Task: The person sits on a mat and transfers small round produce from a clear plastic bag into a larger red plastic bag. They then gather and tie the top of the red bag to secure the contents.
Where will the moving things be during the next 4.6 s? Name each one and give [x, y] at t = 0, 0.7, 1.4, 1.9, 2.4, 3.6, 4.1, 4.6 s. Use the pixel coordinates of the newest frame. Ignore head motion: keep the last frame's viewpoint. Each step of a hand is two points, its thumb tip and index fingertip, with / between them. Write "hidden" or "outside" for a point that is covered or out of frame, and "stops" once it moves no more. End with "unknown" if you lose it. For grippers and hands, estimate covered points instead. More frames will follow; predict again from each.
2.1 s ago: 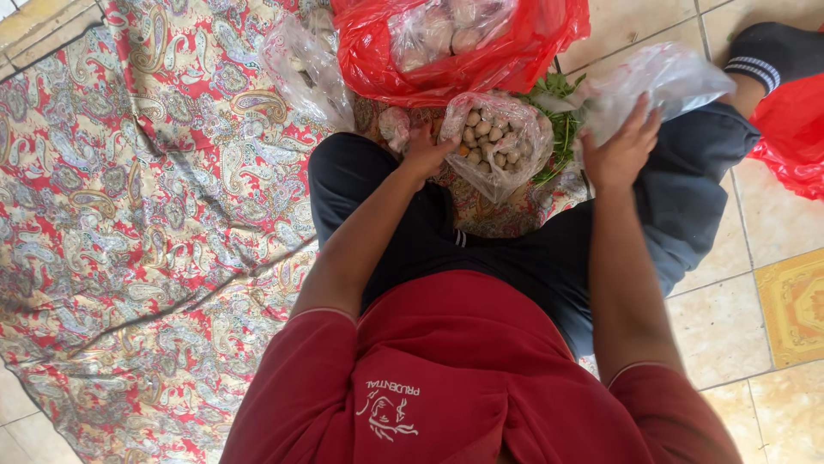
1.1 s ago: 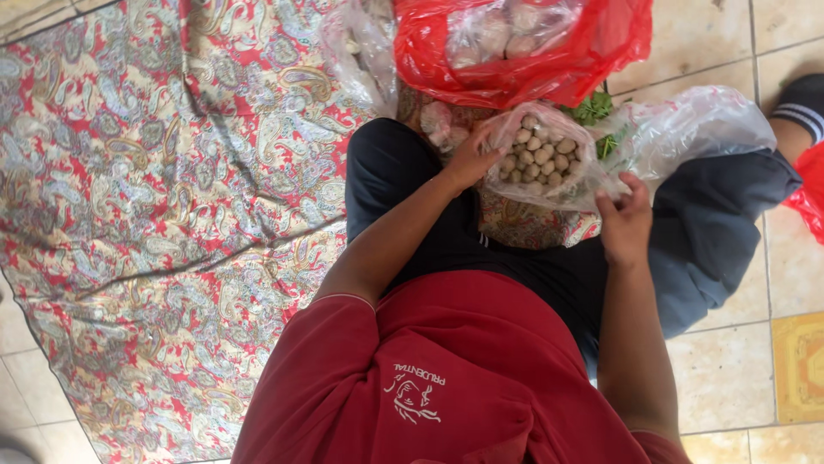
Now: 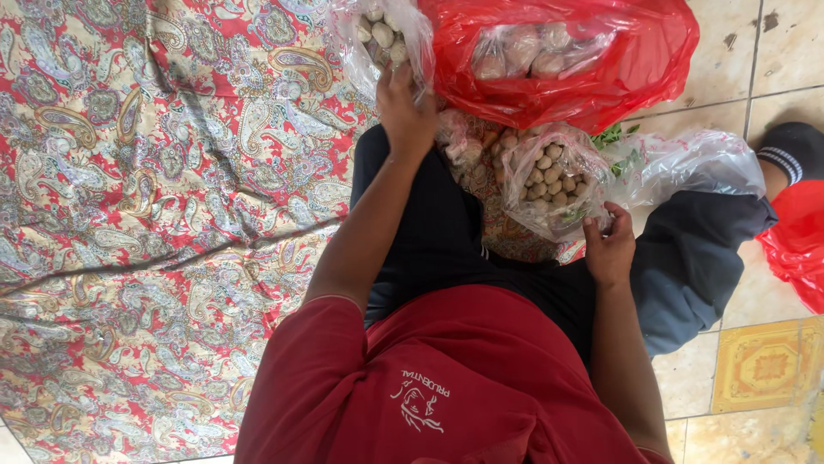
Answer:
clear bag of small round balls: [554, 178] [551, 177] [558, 169] [552, 177] [533, 167] [558, 170] [563, 170] [556, 174]
clear bag of pale oblong pieces: [384, 44] [397, 58] stops
small knotted clear bag with a round item: [458, 139] [476, 136] [540, 164] stops
left hand: [429, 84]/[405, 55] [454, 119]/[455, 109] [500, 127]/[508, 129] [515, 174]/[500, 139] [475, 123]/[482, 124] [505, 156]/[551, 117] [517, 154]/[542, 129] [500, 193]/[516, 154]
right hand: [586, 219]/[606, 206] [592, 213]/[607, 202] [633, 202]/[656, 183] [558, 198]/[588, 177] [581, 203]/[587, 182] [561, 182]/[599, 154] [566, 193]/[592, 170] [529, 223]/[539, 204]

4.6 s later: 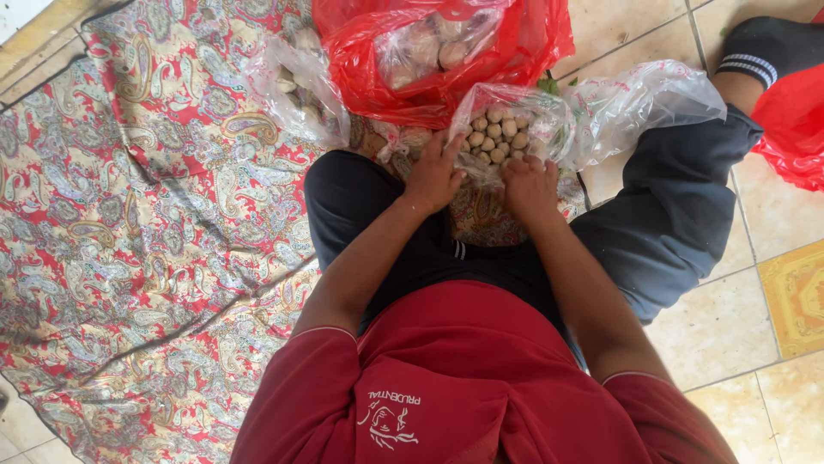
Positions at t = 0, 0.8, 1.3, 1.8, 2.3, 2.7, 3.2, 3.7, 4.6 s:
clear bag of small round balls: [502, 134] [509, 132] [501, 146] [503, 153] [502, 145] [519, 145] [506, 158] [517, 156] [484, 152]
left hand: [461, 171]/[462, 129] [468, 166]/[468, 157] [460, 140]/[437, 113] [460, 146]/[461, 142] [447, 125]/[456, 112] [479, 157]/[479, 103] [451, 160]/[455, 103] [461, 175]/[477, 121] [542, 207]/[557, 184]
right hand: [499, 189]/[503, 169] [538, 164]/[554, 154] [548, 159]/[588, 135] [554, 152]/[550, 149] [578, 145]/[573, 138] [586, 162]/[608, 125] [568, 174]/[584, 151] [593, 162]/[600, 154] [576, 165]/[590, 148]

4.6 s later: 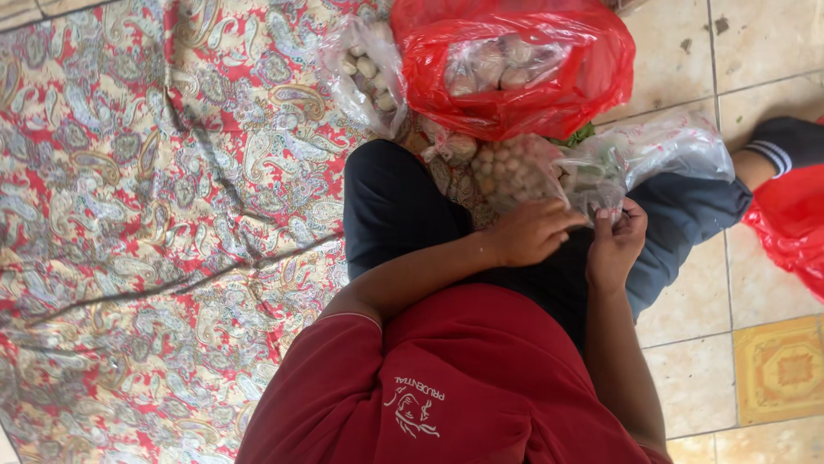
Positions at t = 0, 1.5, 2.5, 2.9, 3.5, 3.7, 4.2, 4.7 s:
clear bag of small round balls: [521, 175] [520, 199] [525, 196] [526, 190] [548, 192] [565, 176] [560, 183] [618, 162]
large red bag with produce inside: [510, 67] [510, 67] [510, 67] [510, 67] [510, 67] [510, 67] [510, 67] [494, 53]
left hand: [567, 238]/[586, 220] [488, 179]/[489, 139] [478, 189]/[489, 157] [548, 218]/[571, 178] [518, 189]/[537, 157] [545, 232]/[583, 189] [526, 191]/[540, 177] [497, 124]/[527, 106]
right hand: [601, 209]/[618, 197] [562, 216]/[586, 190] [570, 223]/[589, 195] [567, 213]/[579, 196] [591, 207]/[591, 193] [563, 210]/[560, 170] [598, 234]/[571, 207] [794, 195]/[748, 175]

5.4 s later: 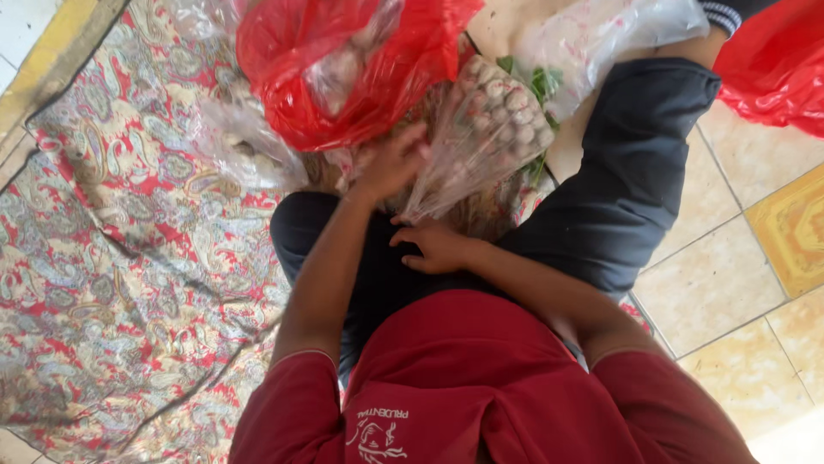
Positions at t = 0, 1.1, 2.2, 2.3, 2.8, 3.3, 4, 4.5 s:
clear bag of small round balls: [489, 126] [456, 128] [470, 150] [459, 155] [464, 153] [447, 132] [450, 127] [447, 121]
large red bag with produce inside: [350, 64] [350, 64] [350, 64] [350, 64] [350, 64] [350, 64] [345, 35] [353, 66]
left hand: [429, 161]/[423, 125] [386, 165]/[362, 139] [352, 203]/[323, 183] [346, 204]/[321, 190] [349, 203]/[334, 195] [449, 202]/[453, 177] [396, 83]/[368, 48] [444, 179]/[446, 139]
right hand: [407, 265]/[393, 246] [486, 122]/[510, 89] [426, 164]/[437, 143] [436, 137]/[448, 107] [426, 132]/[441, 88] [450, 153]/[479, 116] [481, 52]/[485, 56] [445, 158]/[467, 116]

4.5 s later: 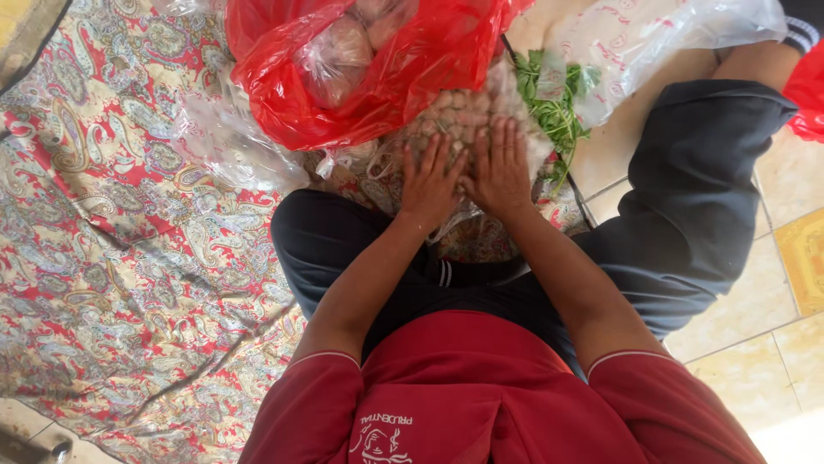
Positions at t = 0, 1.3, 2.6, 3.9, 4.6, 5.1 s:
clear bag of small round balls: [466, 131] [493, 143] [488, 147] [476, 135] [477, 126] [481, 144]
left hand: [461, 192]/[464, 150] [445, 250]/[455, 240] [447, 238]/[449, 226] [464, 224]/[481, 184] [468, 224]/[478, 185] [440, 207]/[451, 188]
right hand: [463, 171]/[488, 127] [472, 168]/[510, 132] [472, 259]/[481, 217] [484, 225]/[495, 186] [478, 216]/[492, 174] [500, 235]/[498, 209]

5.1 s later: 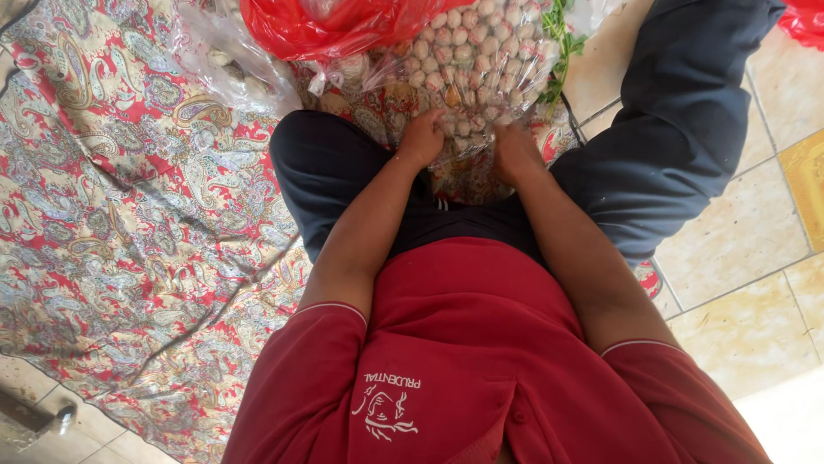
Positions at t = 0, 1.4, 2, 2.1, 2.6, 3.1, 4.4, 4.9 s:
clear bag of small round balls: [474, 64] [475, 59] [463, 53] [464, 52] [460, 48] [462, 45] [464, 43] [474, 46]
left hand: [433, 136]/[444, 116] [453, 162]/[467, 127] [461, 157]/[476, 119] [462, 157]/[477, 119] [460, 156]/[476, 113] [461, 160]/[466, 119] [460, 147]/[456, 108] [455, 148]/[452, 120]
right hand: [497, 164]/[494, 138] [478, 155]/[483, 118] [490, 134]/[507, 92] [483, 139]/[504, 92] [487, 146]/[491, 105] [482, 112]/[479, 77] [469, 128]/[470, 89] [467, 119]/[458, 82]

